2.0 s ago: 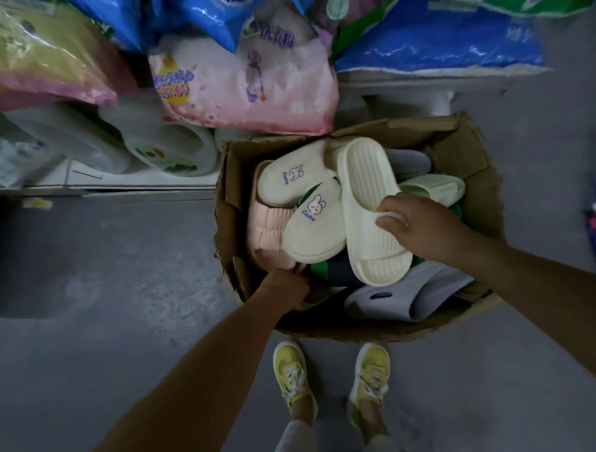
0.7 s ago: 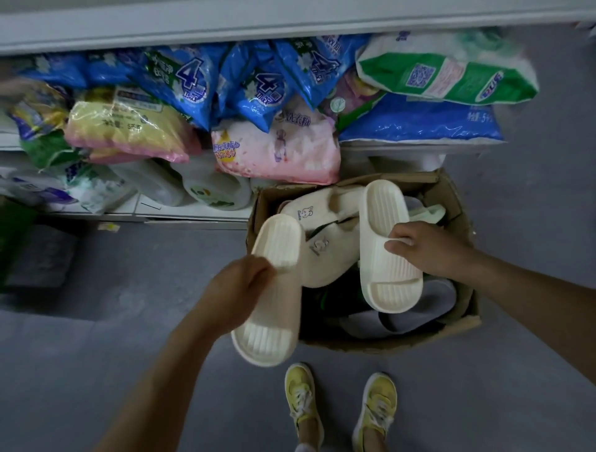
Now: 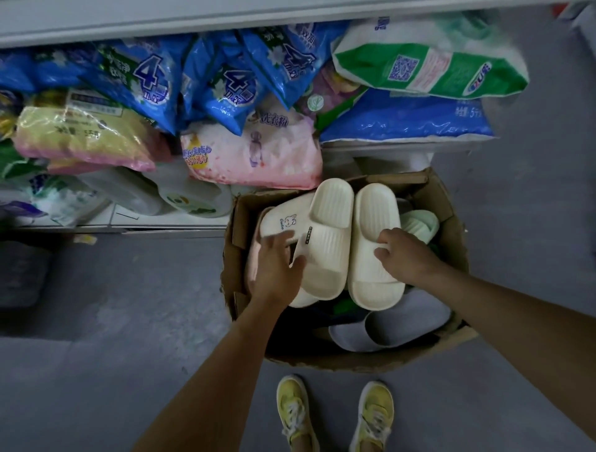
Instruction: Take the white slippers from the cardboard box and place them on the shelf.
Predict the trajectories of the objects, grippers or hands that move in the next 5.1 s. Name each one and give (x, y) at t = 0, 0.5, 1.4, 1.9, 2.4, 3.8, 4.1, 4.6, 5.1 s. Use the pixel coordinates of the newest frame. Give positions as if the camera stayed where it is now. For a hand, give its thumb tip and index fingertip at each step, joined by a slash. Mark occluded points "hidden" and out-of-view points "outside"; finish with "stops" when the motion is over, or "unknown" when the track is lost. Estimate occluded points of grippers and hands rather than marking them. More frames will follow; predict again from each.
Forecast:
white ribbed slide slipper: (375, 247) (376, 243) (365, 267) (368, 260) (504, 187) hidden hidden hidden hidden
white ribbed slide slipper: (325, 240) (322, 237) (320, 252) (315, 249) (357, 172) hidden hidden hidden hidden
left hand: (303, 256)/(293, 233) (303, 277)/(298, 267) (294, 292)/(288, 278) (289, 289)/(284, 278) (325, 261)/(302, 200) unknown
right hand: (375, 246)/(383, 250) (373, 238)/(378, 240) (356, 259)/(350, 216) (345, 253)/(331, 245) (386, 128)/(401, 160) unknown

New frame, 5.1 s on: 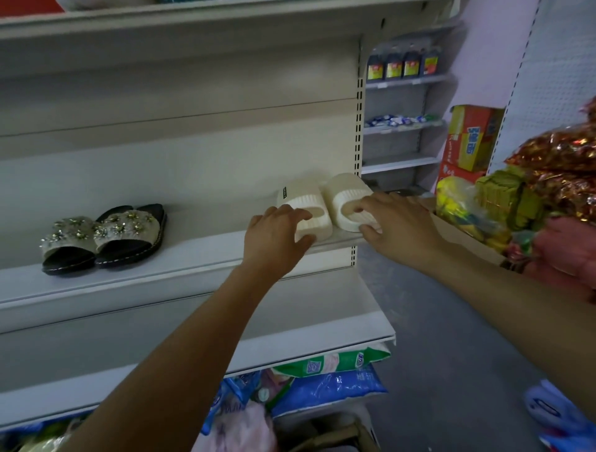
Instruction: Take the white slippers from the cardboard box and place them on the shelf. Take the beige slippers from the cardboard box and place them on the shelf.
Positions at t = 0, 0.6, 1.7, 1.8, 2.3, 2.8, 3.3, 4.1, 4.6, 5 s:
left hand: (313, 232)/(309, 210) (290, 434)/(282, 399) outside outside outside outside outside unknown
right hand: (361, 226)/(353, 207) (365, 388)/(352, 360) outside outside outside outside outside unknown

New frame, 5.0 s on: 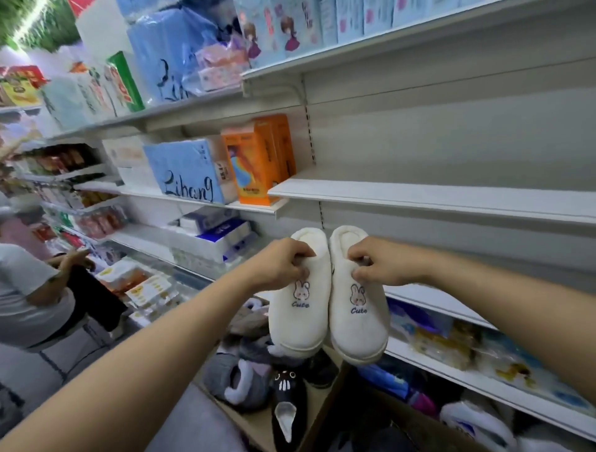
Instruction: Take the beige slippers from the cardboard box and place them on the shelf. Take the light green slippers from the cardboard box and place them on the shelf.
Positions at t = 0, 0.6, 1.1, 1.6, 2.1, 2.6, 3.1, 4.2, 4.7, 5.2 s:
beige bunny slipper: (301, 292) (256, 218) (270, 177) (260, 166) (274, 165) (249, 163) hidden hidden hidden hidden
beige bunny slipper: (357, 294) (286, 216) (293, 179) (269, 164) (287, 163) (271, 163) hidden hidden hidden hidden
left hand: (305, 271)/(313, 256) (262, 200)/(270, 194) (282, 164)/(293, 157) (270, 197)/(284, 175) (288, 186)/(302, 165) (308, 190)/(315, 167) outside unknown
right hand: (358, 273)/(371, 264) (302, 196)/(308, 190) (312, 164)/(312, 166) (294, 192)/(289, 170) (314, 184)/(309, 164) (350, 196)/(358, 172) unknown

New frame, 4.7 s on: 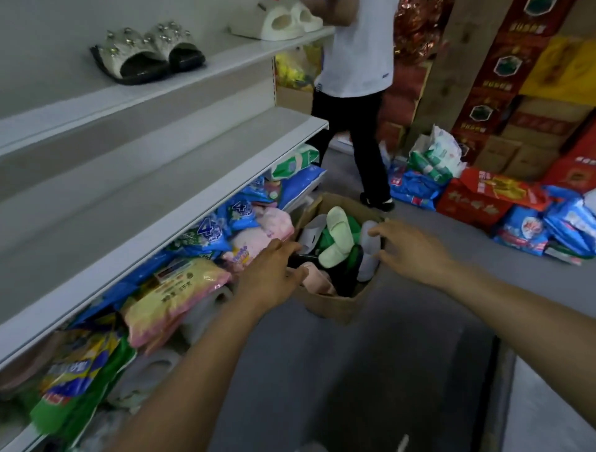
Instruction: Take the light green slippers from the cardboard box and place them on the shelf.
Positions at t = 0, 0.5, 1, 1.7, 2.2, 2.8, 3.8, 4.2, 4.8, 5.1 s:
light green slide slipper: (340, 229) (340, 229) (340, 229) (341, 231) (338, 220) (344, 220) (335, 233) (332, 241) (331, 237) (341, 222)
light green slide slipper: (332, 255) (332, 255) (332, 255) (333, 256) (331, 231) (327, 249) (325, 261) (325, 261) (322, 256) (323, 237)
left hand: (308, 266)/(302, 244) (320, 214)/(313, 207) (326, 230)/(321, 230) (328, 260)/(325, 263) (329, 223)/(325, 232) (328, 256)/(319, 249) (327, 262)/(322, 261) (327, 264)/(319, 261) (340, 273)/(336, 272) (335, 257)/(328, 257)
right hand: (376, 249)/(370, 228) (367, 195)/(358, 187) (358, 203)/(351, 203) (340, 225)/(325, 217) (339, 212)/(328, 202) (343, 222)/(333, 211) (334, 238)/(332, 237) (326, 243)/(322, 242) (328, 247)/(326, 250) (330, 224)/(328, 226)

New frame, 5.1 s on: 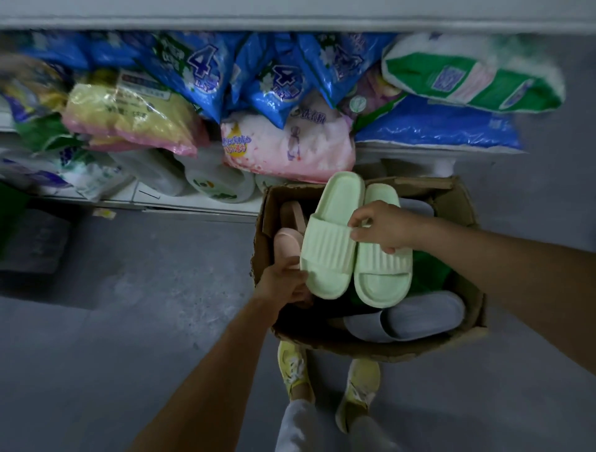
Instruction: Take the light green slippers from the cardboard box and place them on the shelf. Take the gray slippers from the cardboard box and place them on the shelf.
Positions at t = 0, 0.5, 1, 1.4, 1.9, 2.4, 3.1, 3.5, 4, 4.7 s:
light green slide slipper: (383, 248) (502, 177) hidden hidden hidden hidden hidden hidden hidden hidden
light green slide slipper: (332, 235) (378, 160) hidden hidden hidden hidden hidden hidden hidden hidden
left hand: (304, 275)/(304, 263) (339, 252)/(344, 213) unknown
right hand: (350, 233)/(351, 231) (454, 124)/(439, 126) unknown

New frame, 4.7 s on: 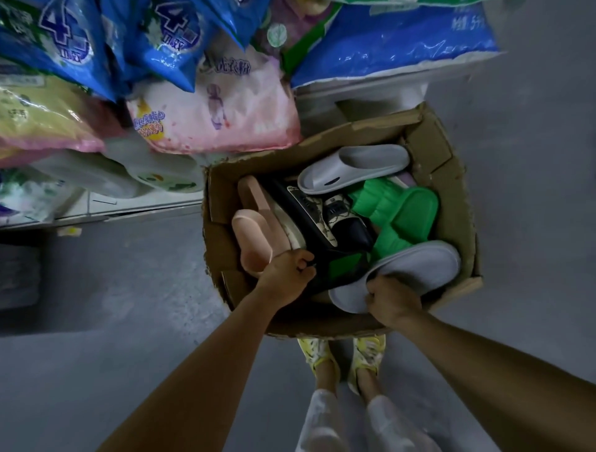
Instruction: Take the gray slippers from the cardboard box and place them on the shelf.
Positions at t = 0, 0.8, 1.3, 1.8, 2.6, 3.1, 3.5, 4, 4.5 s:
gray slide slipper: (396, 277) (362, 191) (369, 196) (368, 208) hidden hidden hidden hidden hidden
gray slide slipper: (353, 168) (353, 168) (350, 161) (315, 176) hidden hidden hidden hidden hidden
left hand: (314, 267)/(313, 257) (284, 177)/(293, 173) (304, 180)/(305, 176) (271, 203)/(275, 201) outside unknown
right hand: (366, 293)/(372, 300) (346, 191)/(357, 186) (335, 166)/(345, 172) (329, 170)/(352, 184) unknown

